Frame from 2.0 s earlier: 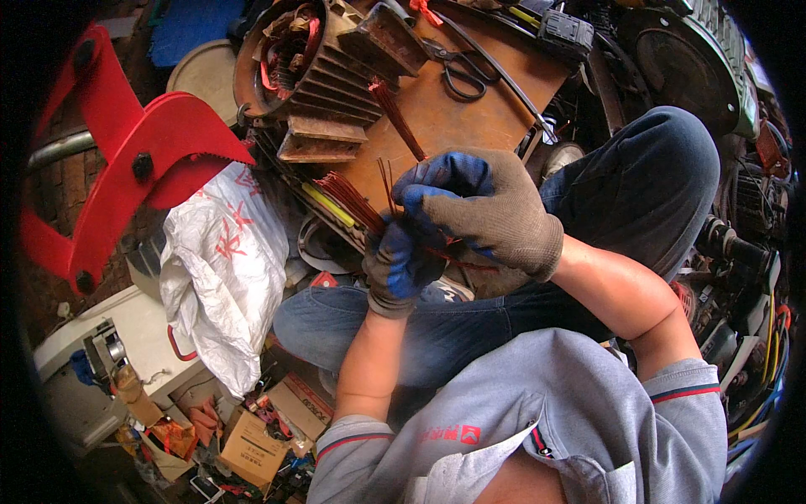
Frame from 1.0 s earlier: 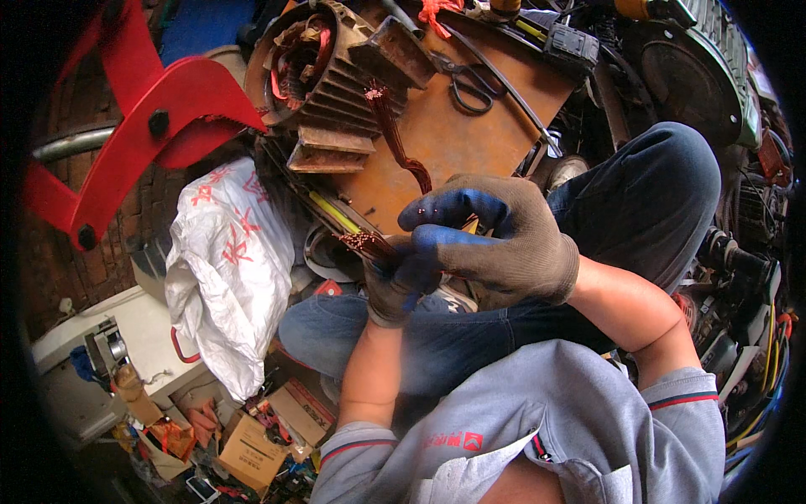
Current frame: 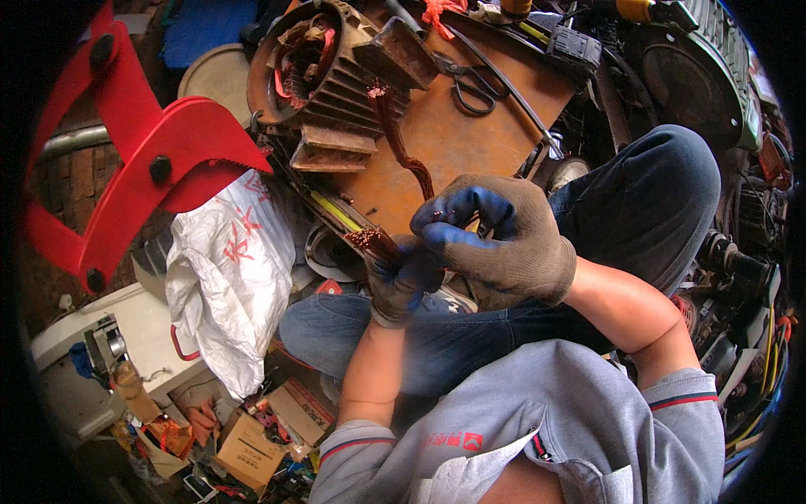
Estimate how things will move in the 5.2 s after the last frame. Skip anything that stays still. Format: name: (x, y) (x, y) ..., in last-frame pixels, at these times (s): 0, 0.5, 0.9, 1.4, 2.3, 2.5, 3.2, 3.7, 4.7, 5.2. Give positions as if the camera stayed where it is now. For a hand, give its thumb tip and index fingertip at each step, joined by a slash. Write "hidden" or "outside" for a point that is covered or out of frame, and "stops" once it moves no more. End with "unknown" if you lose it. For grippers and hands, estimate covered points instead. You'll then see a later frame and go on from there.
bundle of copper wire strands: (385, 248) (385, 218) (399, 226) (397, 235) (401, 230) (399, 229) (380, 206) (375, 215) (376, 229) (368, 226)
left hand: (418, 253)/(424, 240) (403, 234)/(414, 219) (429, 252)/(422, 227) (406, 252)/(420, 227) (415, 250)/(428, 223) (419, 241)/(425, 217) (415, 233)/(412, 210) (403, 226)/(403, 227) (410, 232)/(409, 227) (402, 226)/(408, 232)
right hand: (436, 243)/(428, 222) (441, 210)/(434, 200) (426, 225)/(416, 200) (437, 235)/(422, 214) (433, 228)/(423, 213) (434, 217)/(428, 210) (475, 227)/(430, 199) (455, 214)/(429, 172) (449, 196)/(458, 223) (452, 189)/(461, 223)

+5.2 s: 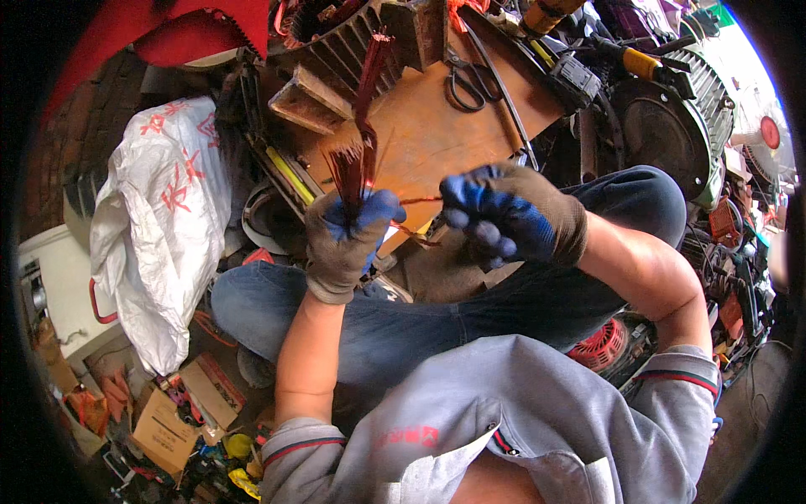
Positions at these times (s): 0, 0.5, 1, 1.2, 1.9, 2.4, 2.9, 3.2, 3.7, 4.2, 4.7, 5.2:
bundle of copper wire strands: (353, 189) (368, 177) (356, 163) (351, 165) (369, 199) (372, 201) (368, 202) (371, 197) (371, 199) (372, 195) (371, 194) (379, 190)
left hand: (391, 197)/(389, 205) (394, 196)/(396, 201) (375, 161)/(396, 182) (370, 170)/(394, 195) (394, 219)/(401, 204) (387, 210)/(412, 196) (364, 219)/(397, 187) (388, 217)/(408, 181) (393, 214)/(419, 180) (392, 214)/(416, 183) (391, 215)/(407, 176) (387, 216)/(402, 198)
right hand: (462, 169)/(457, 206) (473, 217)/(463, 198) (456, 207)/(431, 180) (451, 254)/(439, 223) (416, 203)/(404, 186) (435, 205)/(424, 187) (427, 211)/(415, 176) (433, 209)/(419, 181) (427, 215)/(421, 188) (416, 224)/(417, 188) (425, 205)/(416, 182) (427, 194)/(412, 165)

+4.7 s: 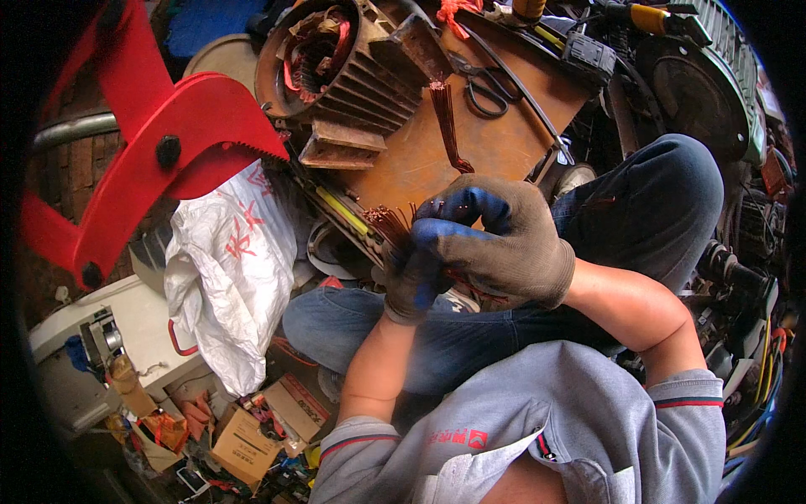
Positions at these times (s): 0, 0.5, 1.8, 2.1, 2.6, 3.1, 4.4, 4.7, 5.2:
bundle of copper wire strands: (395, 232) (403, 226) (410, 219) (410, 216) (413, 219) (412, 217) (403, 219) (424, 225) (414, 227)
left hand: (420, 246)/(434, 203) (420, 245)/(434, 225) (427, 232)/(451, 220) (427, 231)/(458, 219) (426, 238)/(456, 218) (419, 233)/(450, 214) (429, 230)/(438, 228) stops
right hand: (435, 239)/(428, 218) (435, 229)/(421, 203) (430, 230)/(418, 198) (432, 225)/(426, 201) (437, 213)/(428, 202) (443, 201)/(439, 197) (479, 214)/(456, 182) (472, 206)/(479, 220) (464, 204)/(475, 214)

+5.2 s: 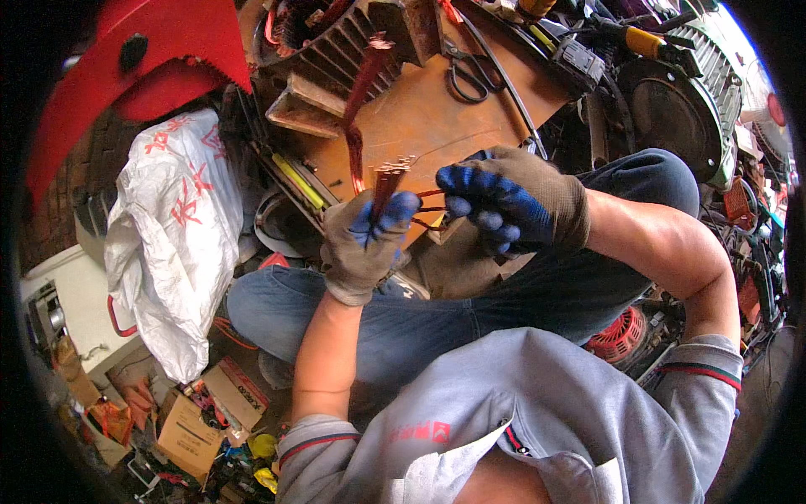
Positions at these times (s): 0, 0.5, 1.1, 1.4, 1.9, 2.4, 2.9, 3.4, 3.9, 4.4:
bundle of copper wire strands: (383, 194) (371, 187) (379, 180) (393, 182) (392, 177) (391, 173) (390, 168) (366, 161) (342, 161) (343, 156)
left hand: (404, 202)/(402, 200) (394, 198)/(403, 198) (403, 192)/(410, 202) (416, 223)/(412, 212) (446, 109)/(440, 106) (416, 168)/(400, 165) (396, 188)/(412, 193) (389, 188)/(406, 193) (369, 172)/(398, 188) (365, 175)/(390, 179)
right hand: (444, 173)/(449, 188) (448, 196)/(455, 198) (527, 220)/(502, 170) (550, 203)/(527, 157) (575, 87)/(553, 42) (621, 59)/(603, 13) unknown

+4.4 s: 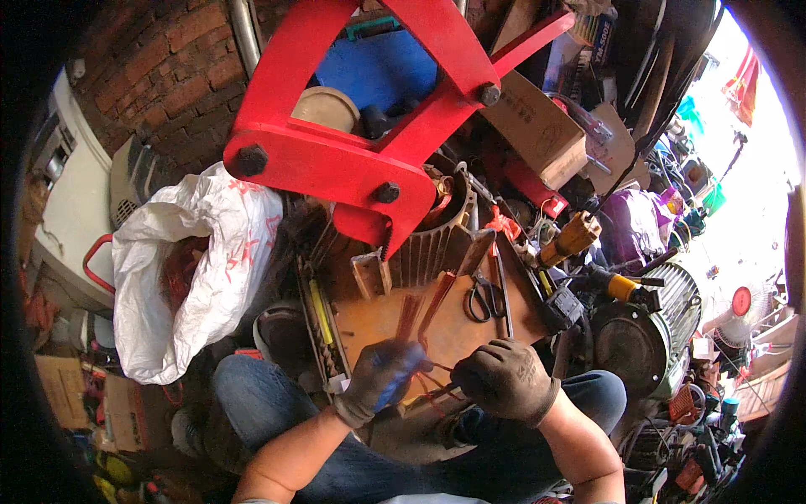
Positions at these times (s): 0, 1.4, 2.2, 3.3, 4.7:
bundle of copper wire strands: (404, 330) (420, 368) (403, 374) (398, 369) (409, 380)
left hand: (416, 350)/(425, 359) (428, 389)/(434, 383) (418, 380)/(430, 376) (411, 388)/(415, 384) (416, 397)/(418, 389)
right hand: (465, 387)/(463, 379) (450, 386)/(442, 361) (453, 397)/(444, 369) (450, 387)/(444, 359) (454, 391)/(452, 358)

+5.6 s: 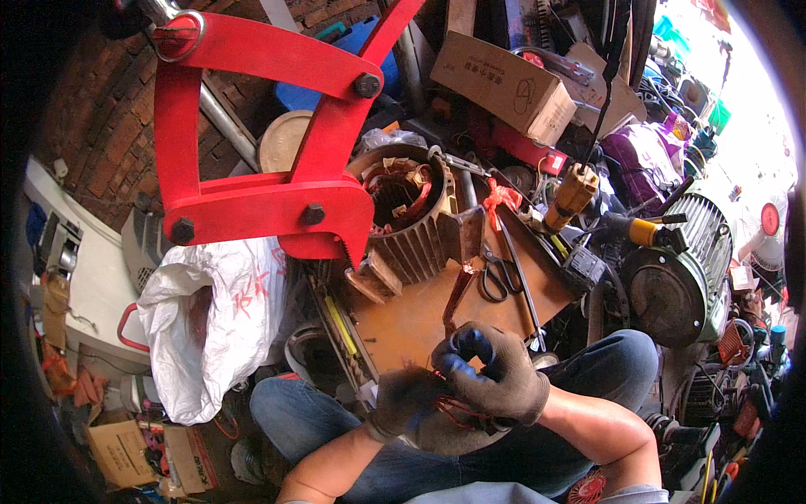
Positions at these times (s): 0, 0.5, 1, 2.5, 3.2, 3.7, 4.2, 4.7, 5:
bundle of copper wire strands: (416, 373) (388, 357) (409, 364) (425, 366) (410, 355) (404, 342) (425, 362) (414, 354) (420, 351)
left hand: (432, 383)/(439, 385) (428, 380)/(424, 372) (427, 379)/(434, 368) (443, 389)/(452, 372) (419, 368)/(434, 373) (431, 374)/(433, 364) (435, 376)/(436, 372) (428, 371)/(433, 370) (430, 371)/(437, 374)
right hand: (447, 365)/(446, 355) (451, 382)/(448, 361) (439, 388)/(423, 350) (441, 380)/(430, 358) (454, 354)/(452, 347) (468, 384)/(443, 346) (460, 370)/(457, 363) (460, 361)/(461, 363) (458, 374)/(463, 363)

